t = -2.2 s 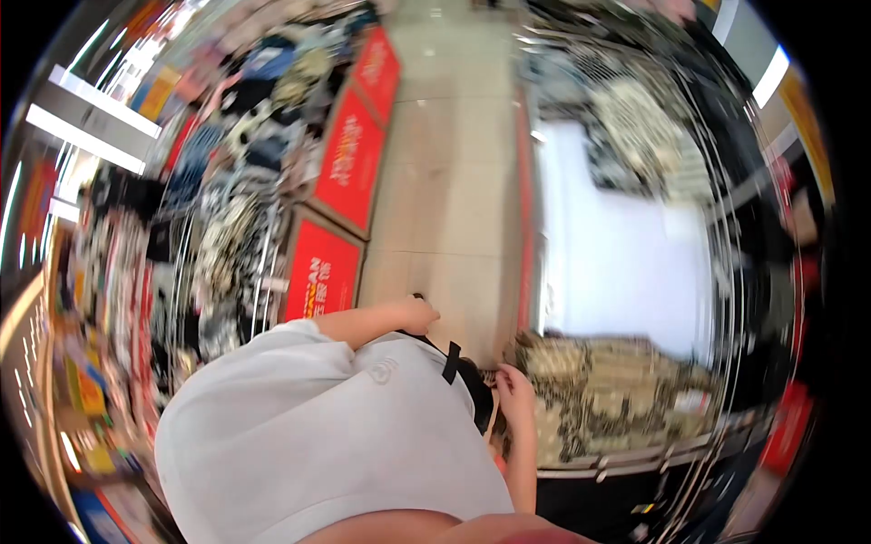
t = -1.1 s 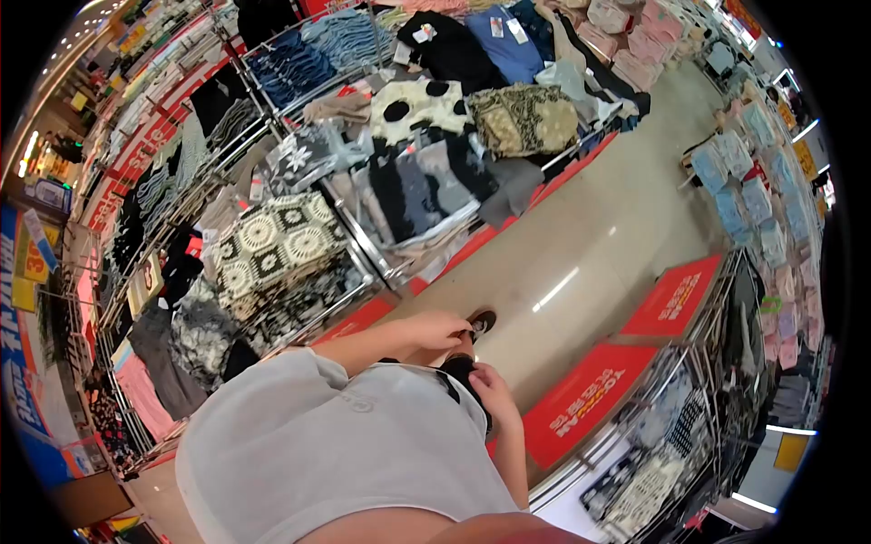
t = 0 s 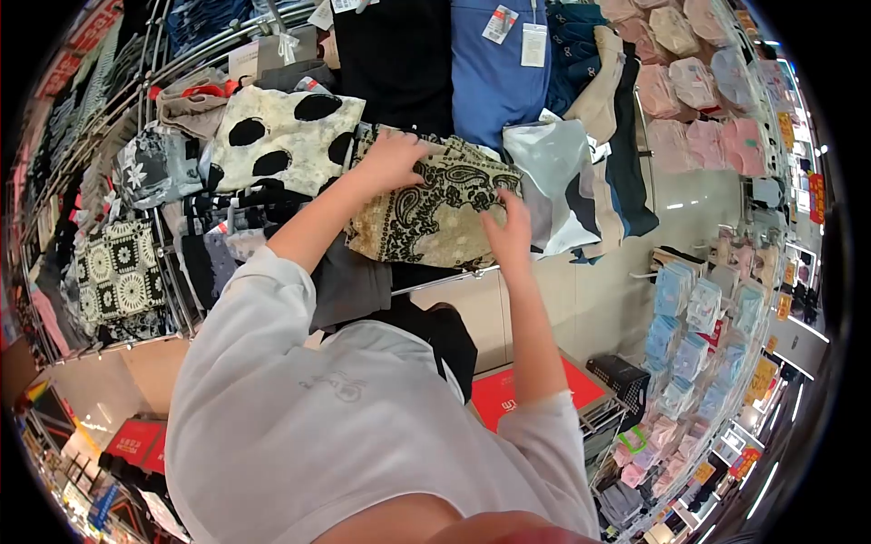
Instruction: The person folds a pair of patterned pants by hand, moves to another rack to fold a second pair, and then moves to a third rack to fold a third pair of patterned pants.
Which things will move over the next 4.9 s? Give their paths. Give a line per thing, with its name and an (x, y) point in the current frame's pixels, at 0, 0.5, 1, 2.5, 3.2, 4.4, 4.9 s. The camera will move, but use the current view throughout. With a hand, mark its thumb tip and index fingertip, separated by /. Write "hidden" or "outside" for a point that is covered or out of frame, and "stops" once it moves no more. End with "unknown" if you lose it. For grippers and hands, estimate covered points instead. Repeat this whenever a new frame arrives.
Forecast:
beige and black paisley pants: (433, 204) (429, 230) (418, 264) (410, 437) outside (196, 525) (188, 536)
left hand: (419, 177)/(423, 151) (401, 243)/(409, 232) (373, 317)/(378, 310) (420, 500)/(414, 503) outside outside outside
right hand: (481, 212)/(495, 190) (472, 272)/(468, 267) (444, 313)/(440, 304) (444, 466)/(433, 464) outside (180, 537)/(180, 535) outside

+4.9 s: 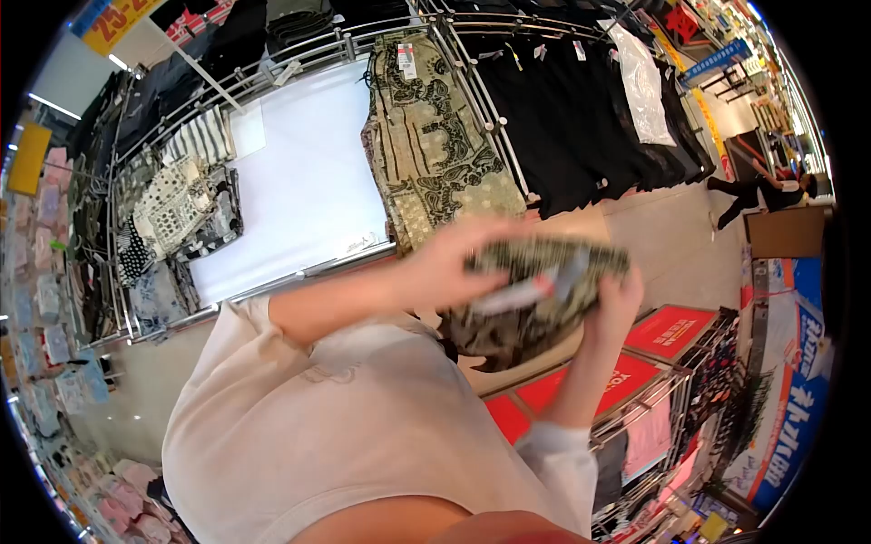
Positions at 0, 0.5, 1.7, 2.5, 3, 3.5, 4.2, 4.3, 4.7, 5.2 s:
beige and black paisley pants: (531, 299) (434, 110) (428, 155) (431, 159) stops
left hand: (499, 273)/(520, 219) outside (397, 48)/(374, 37) (386, 48)/(367, 41) (412, 346)/(393, 339) (370, 427)/(357, 422) (319, 468)/(318, 462) (297, 487)/(295, 483) (262, 527)/(263, 527) outside
right hand: (598, 264)/(604, 238) outside (406, 45)/(421, 34) (417, 42)/(436, 25) (462, 204)/(458, 203) (368, 368)/(352, 357) (291, 438)/(284, 437) (266, 448)/(262, 447) (220, 472)/(218, 471) (218, 512)/(218, 511)

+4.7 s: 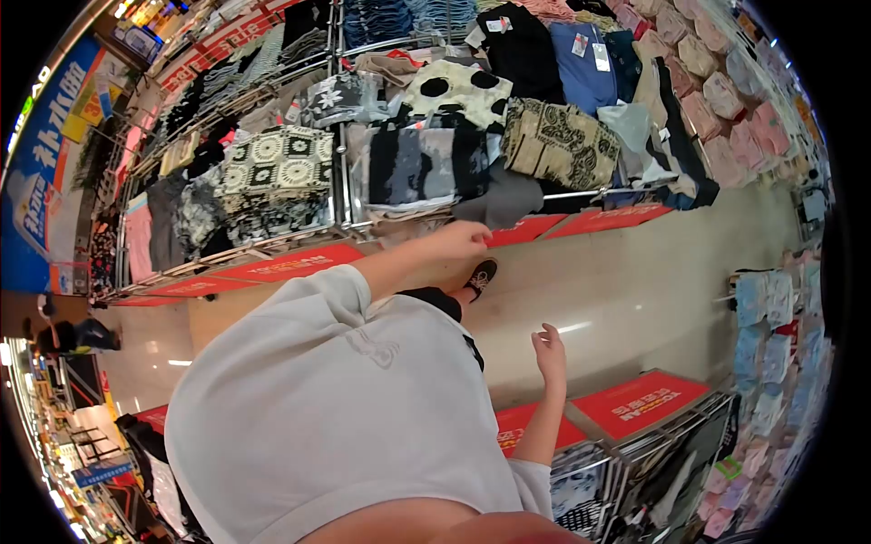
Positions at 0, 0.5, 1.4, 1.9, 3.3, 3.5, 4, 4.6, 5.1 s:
beige and black paisley pants: (561, 144) (565, 143) (568, 154) (564, 168) (566, 167) (575, 229) (527, 458) (428, 516) (292, 487)
left hand: (483, 245)/(489, 235) (551, 117)/(553, 100) (565, 166)/(565, 164) (564, 160)/(562, 156) (572, 170)/(570, 165) (589, 260)/(576, 237) (555, 522)/(523, 520) outside (294, 536)/(286, 537)
right hand: (534, 331)/(545, 321) (588, 227)/(591, 219) (616, 167)/(613, 162) (605, 172)/(602, 169) (605, 150)/(596, 143) (616, 209)/(608, 189) (552, 479)/(538, 480) (414, 532)/(404, 532) (265, 486)/(262, 487)

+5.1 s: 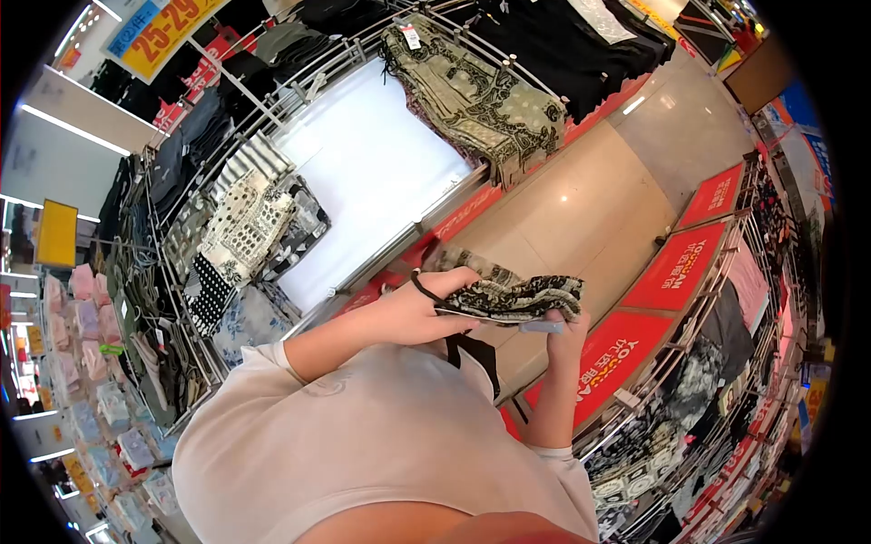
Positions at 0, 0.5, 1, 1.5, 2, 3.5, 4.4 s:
beige and black paisley pants: (506, 295) (609, 162) (629, 95) (552, 40) (461, 64) (464, 88) (473, 78)
left hand: (474, 323)/(483, 287) (580, 172)/(577, 144) (615, 94)/(608, 77) (532, 14)/(506, 1) (400, 5)/(391, 7) (421, 53)/(408, 48) (522, 108)/(507, 99)
right hand: (542, 308)/(546, 295) (636, 172)/(632, 160) (640, 89)/(635, 81) outside outside (409, 22)/(413, 12) (512, 86)/(505, 86)

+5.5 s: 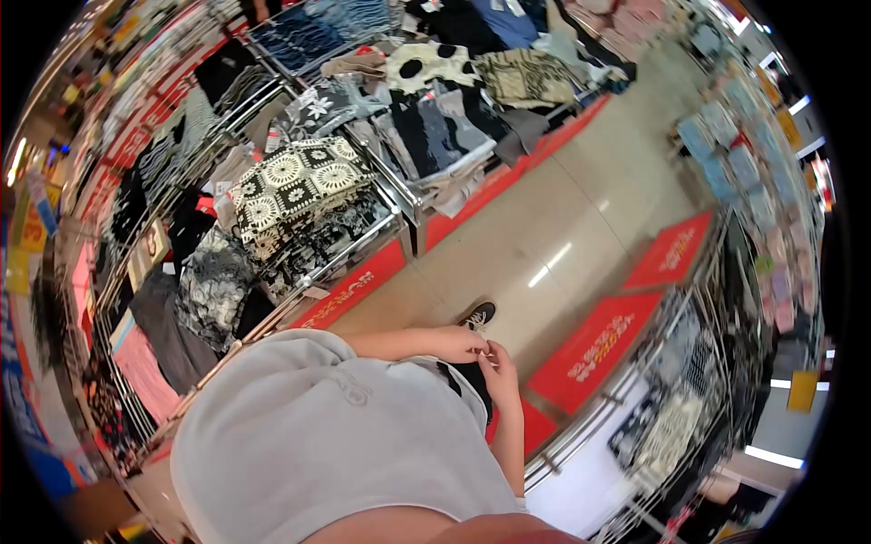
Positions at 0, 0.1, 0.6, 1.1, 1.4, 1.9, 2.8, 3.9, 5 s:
beige and black paisley pants: (524, 78) (524, 78) (524, 78) (524, 78) (528, 79) (535, 62) (535, 89) (599, 69) (711, 335)
left hand: (477, 353)/(483, 350) (494, 327)/(498, 324) (551, 173)/(550, 167) (518, 63)/(514, 48) (513, 55)/(511, 49) (544, 65)/(544, 64) (534, 61)/(512, 55) (632, 85)/(628, 71) (740, 323)/(749, 342)
right hand: (480, 353)/(487, 338) (497, 330)/(500, 316) (594, 201)/(589, 196) (600, 130)/(595, 129) (599, 96)/(595, 95) (567, 52)/(562, 42) (582, 64)/(581, 66) (630, 74)/(619, 66) (725, 321)/(723, 332)

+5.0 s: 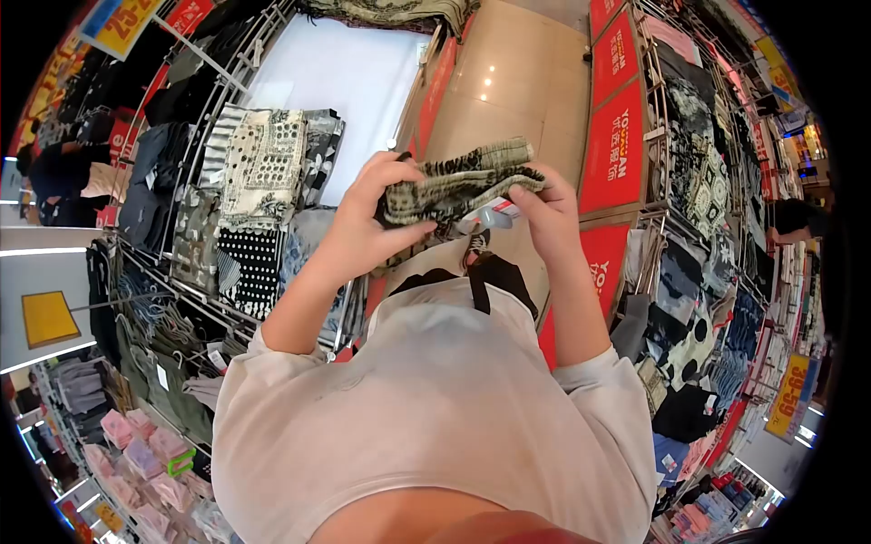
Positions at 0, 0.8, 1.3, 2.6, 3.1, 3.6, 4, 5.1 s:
beige and black paisley pants: (460, 190) (580, 53) (573, 12) outside outside outside outside (381, 3)
left hand: (427, 222)/(415, 174) (552, 57)/(543, 30) (546, 3)/(553, 12) outside outside outside outside outside
right hand: (510, 187)/(505, 167) (609, 42)/(610, 35) (593, 10)/outside outside outside outside outside outside

